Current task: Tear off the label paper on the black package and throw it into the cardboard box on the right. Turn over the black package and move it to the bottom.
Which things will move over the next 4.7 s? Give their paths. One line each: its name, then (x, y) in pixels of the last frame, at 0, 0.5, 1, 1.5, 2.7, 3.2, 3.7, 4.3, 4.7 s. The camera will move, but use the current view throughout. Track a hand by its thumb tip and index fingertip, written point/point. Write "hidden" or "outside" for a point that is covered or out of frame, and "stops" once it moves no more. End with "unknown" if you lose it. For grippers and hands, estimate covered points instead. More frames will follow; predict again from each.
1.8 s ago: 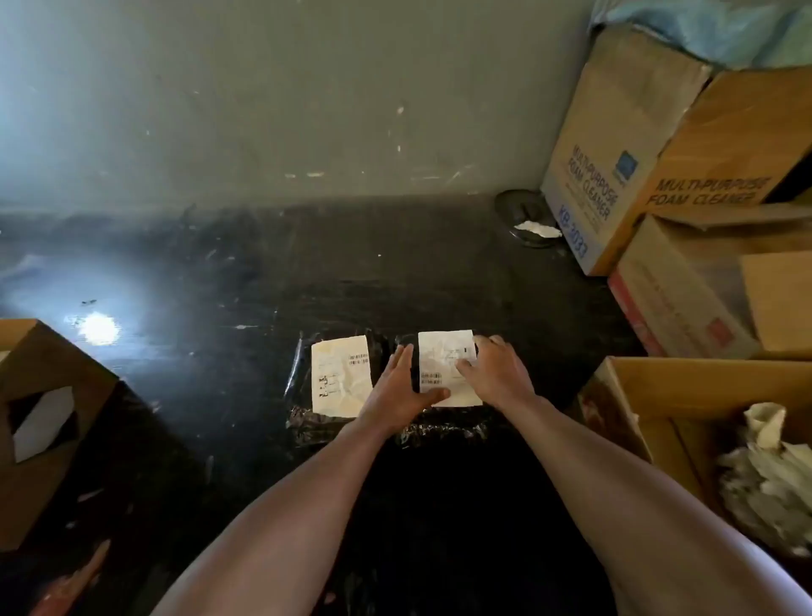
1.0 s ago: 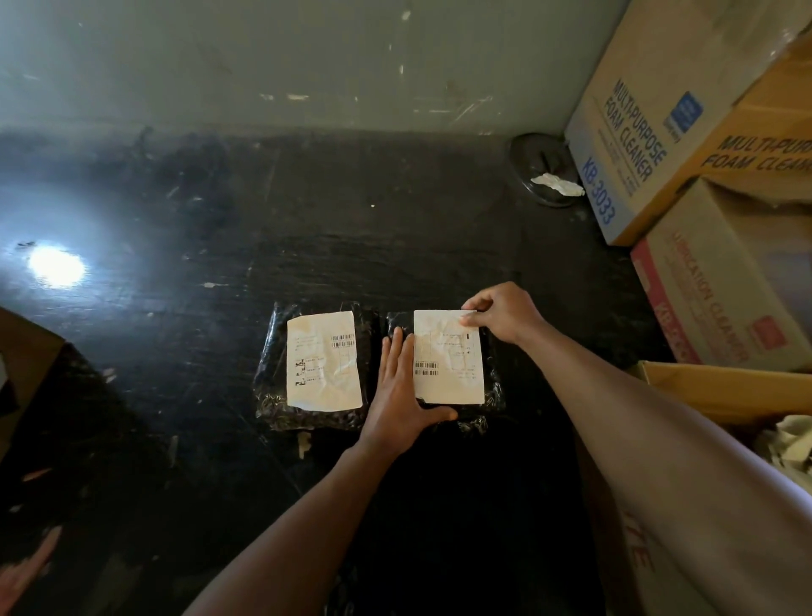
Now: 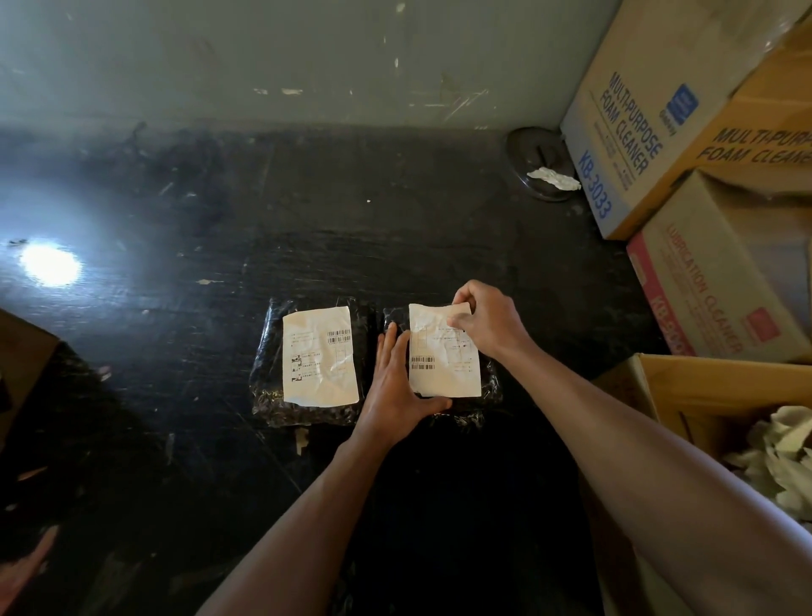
white paper label: (444, 351) (443, 345) (446, 345) (487, 297) (716, 524) (731, 553) (747, 538) stops
black plastic-wrapped package: (441, 361) (442, 360) (444, 362) (447, 373) (451, 376) (451, 376) (451, 376) (438, 358) (441, 361)
left hand: (451, 399)/(406, 326) (451, 398)/(403, 327) (443, 396)/(411, 326) (443, 398)/(402, 332) (748, 528)/(685, 421) (753, 537)/(693, 426) (603, 432)/(564, 366) (437, 367)/(383, 335) (437, 382)/(387, 340)
right hand: (449, 319)/(452, 305) (451, 304)/(450, 299) (456, 303)/(456, 298) (507, 259)/(508, 248) (760, 509)/(764, 503) (752, 502)/(765, 496) (717, 416)/(741, 395) (460, 354)/(492, 323) (456, 379)/(502, 348)

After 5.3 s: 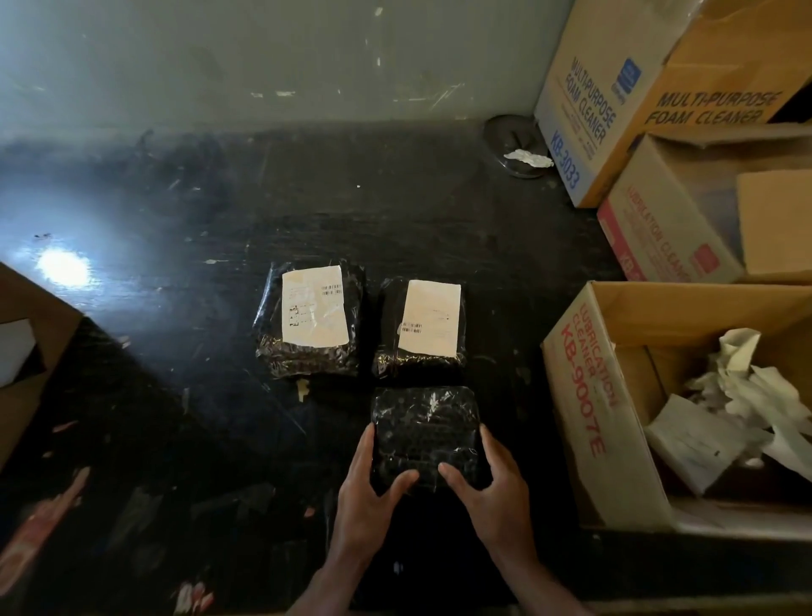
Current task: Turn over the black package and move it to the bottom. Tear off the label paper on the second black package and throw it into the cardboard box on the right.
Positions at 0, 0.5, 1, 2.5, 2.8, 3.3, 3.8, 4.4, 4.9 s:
white paper label: (430, 318) (430, 318) (430, 318) (428, 314) (445, 264) (603, 287) (711, 429) (696, 453) (694, 437)
left hand: (413, 474)/(369, 421) (412, 430)/(373, 393) (433, 348)/(393, 312) (431, 364)/(390, 310) (428, 366)/(389, 310) (516, 340)/(486, 289) (690, 416)/(655, 332) (686, 415)/(649, 331) (578, 353)/(536, 292)
right hand: (441, 466)/(481, 424) (442, 440)/(479, 403) (441, 320)/(465, 297) (443, 274)/(443, 271) (463, 221)/(465, 219) (650, 248)/(646, 240) (748, 392)/(753, 391) (705, 401)/(718, 398) (668, 331)/(686, 319)

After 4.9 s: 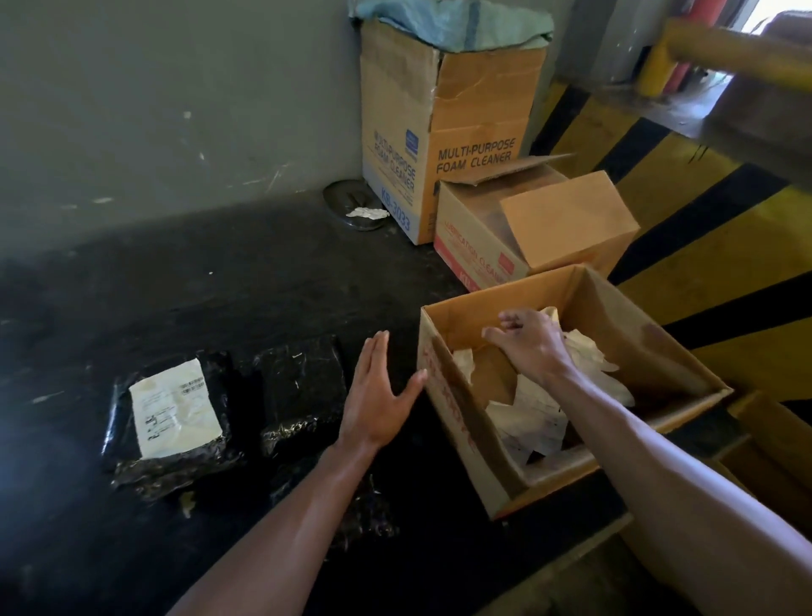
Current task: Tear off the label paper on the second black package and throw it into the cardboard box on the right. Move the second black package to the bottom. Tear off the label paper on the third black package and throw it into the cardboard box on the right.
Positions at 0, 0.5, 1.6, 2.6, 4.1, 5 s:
black plastic-wrapped package: (302, 391) (301, 383) (306, 388) (317, 483) (312, 503) (312, 503)
black plastic-wrapped package: (173, 418) (173, 418) (173, 418) (173, 418) (163, 418) (156, 419)
left hand: (424, 369)/(380, 328) (298, 388)/(254, 378) (292, 409)/(246, 393) (303, 520)/(247, 497) (174, 464)/(115, 405) (178, 464)/(110, 401)
right hand: (483, 329)/(495, 315) (334, 354)/(349, 330) (315, 397)/(345, 356) (334, 505)/(362, 438) (188, 369)/(191, 361) (166, 379)/(170, 361)

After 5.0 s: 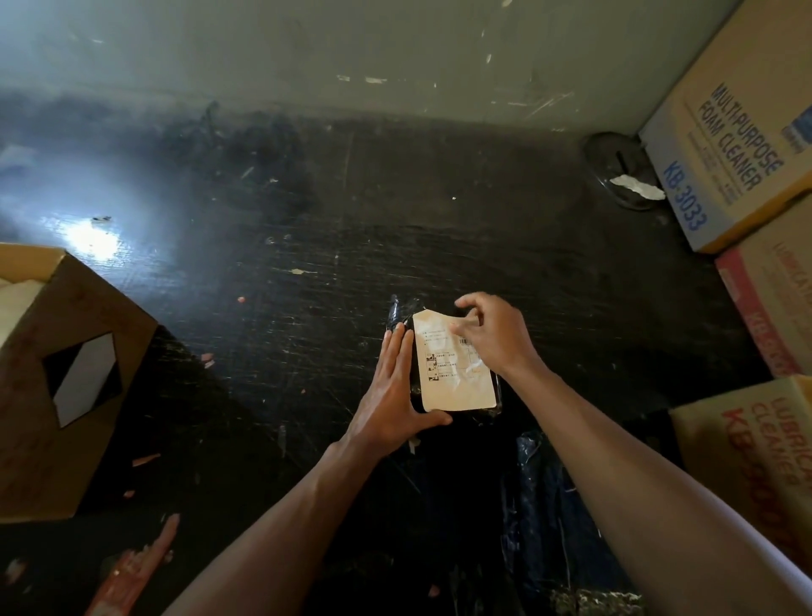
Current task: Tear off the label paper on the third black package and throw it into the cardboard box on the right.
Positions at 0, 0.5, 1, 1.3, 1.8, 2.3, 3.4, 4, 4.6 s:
white paper label: (453, 362) (454, 366) (454, 370) (455, 370) (455, 368) (460, 371) (801, 441) outside outside
left hand: (452, 418)/(404, 324) (449, 415)/(404, 326) (448, 416)/(406, 328) (448, 407)/(407, 329) (449, 405)/(409, 329) (445, 412)/(408, 329) (623, 408)/(598, 348) outside outside
right hand: (452, 322)/(456, 302) (455, 317)/(454, 314) (457, 324)/(456, 317) (455, 321)/(453, 315) (458, 318)/(456, 311) (464, 327)/(460, 317) outside outside outside

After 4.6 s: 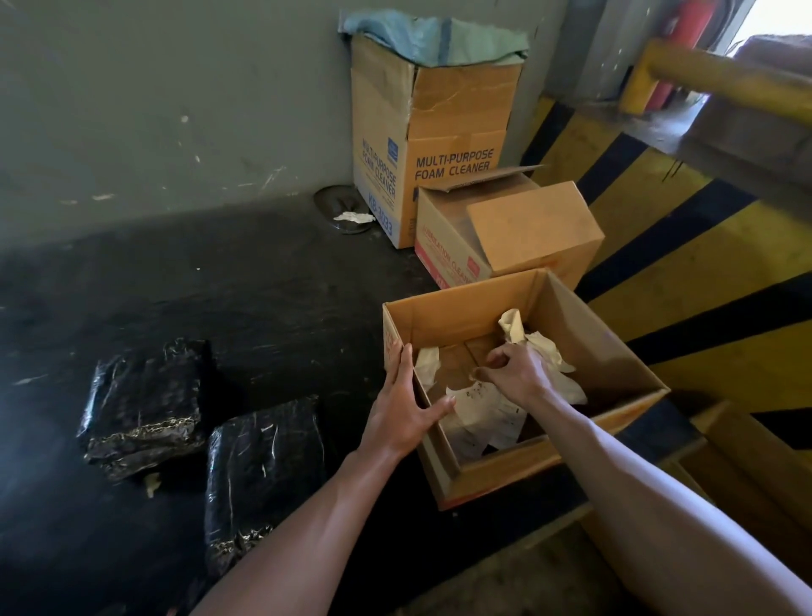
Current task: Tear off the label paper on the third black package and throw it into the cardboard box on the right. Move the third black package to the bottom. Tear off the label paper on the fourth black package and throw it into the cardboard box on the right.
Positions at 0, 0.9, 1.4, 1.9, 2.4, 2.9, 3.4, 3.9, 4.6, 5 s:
black plastic-wrapped package: (147, 401) (147, 401) (147, 401) (147, 401) (152, 388) (121, 419) (113, 532) (108, 556) (114, 533) (114, 533)
black plastic-wrapped package: hidden hidden hidden hidden hidden hidden (101, 435) (101, 435) (141, 408) (142, 408)
left hand: (459, 395)/(405, 341) (459, 396)/(403, 339) (417, 382)/(368, 336) (156, 372)/(111, 359) (126, 401)/(90, 375) (88, 436)/(57, 409) (76, 559)/(42, 523) (78, 552)/(39, 517) (136, 432)/(107, 392) (155, 448)/(110, 392)
right hand: (472, 373)/(485, 369) (486, 376)/(485, 368) (465, 340)/(473, 331) (268, 330)/(295, 307) (142, 394)/(204, 352) (115, 427)/(182, 376) (102, 547)/(182, 478) (115, 531)/(170, 469) (172, 375)/(196, 349) (170, 375)/(182, 360)

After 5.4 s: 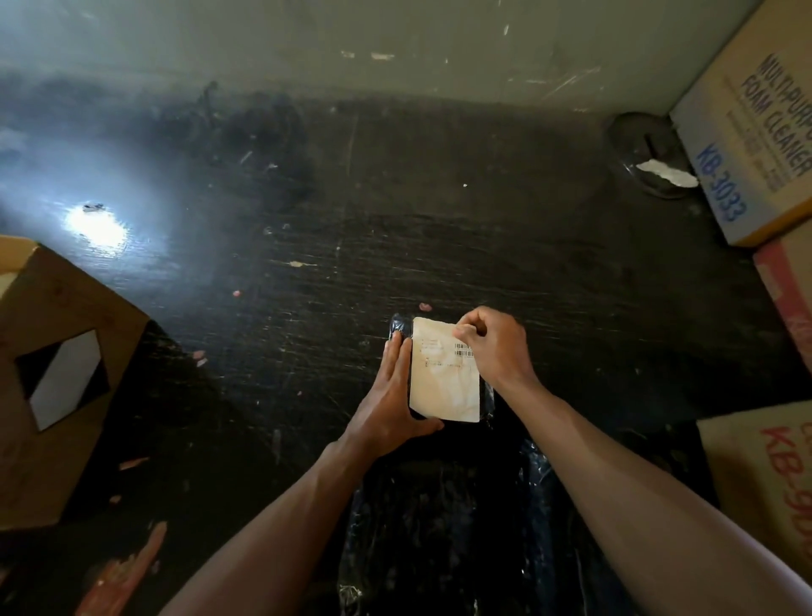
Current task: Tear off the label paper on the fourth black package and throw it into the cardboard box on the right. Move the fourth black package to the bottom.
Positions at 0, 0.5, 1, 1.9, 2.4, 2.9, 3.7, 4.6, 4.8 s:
white paper label: (445, 370) (450, 367) (493, 300) outside outside outside outside hidden hidden
left hand: (447, 424)/(401, 332) (441, 424)/(409, 331) (435, 424)/(407, 337) outside/(805, 421) outside outside (587, 416)/(519, 351) (441, 418)/(411, 338) (432, 417)/(405, 336)
right hand: (457, 327)/(456, 329) (471, 324)/(473, 321) (512, 249)/(519, 239) outside outside outside (762, 392)/(775, 361) (455, 396)/(485, 352) (455, 396)/(484, 351)

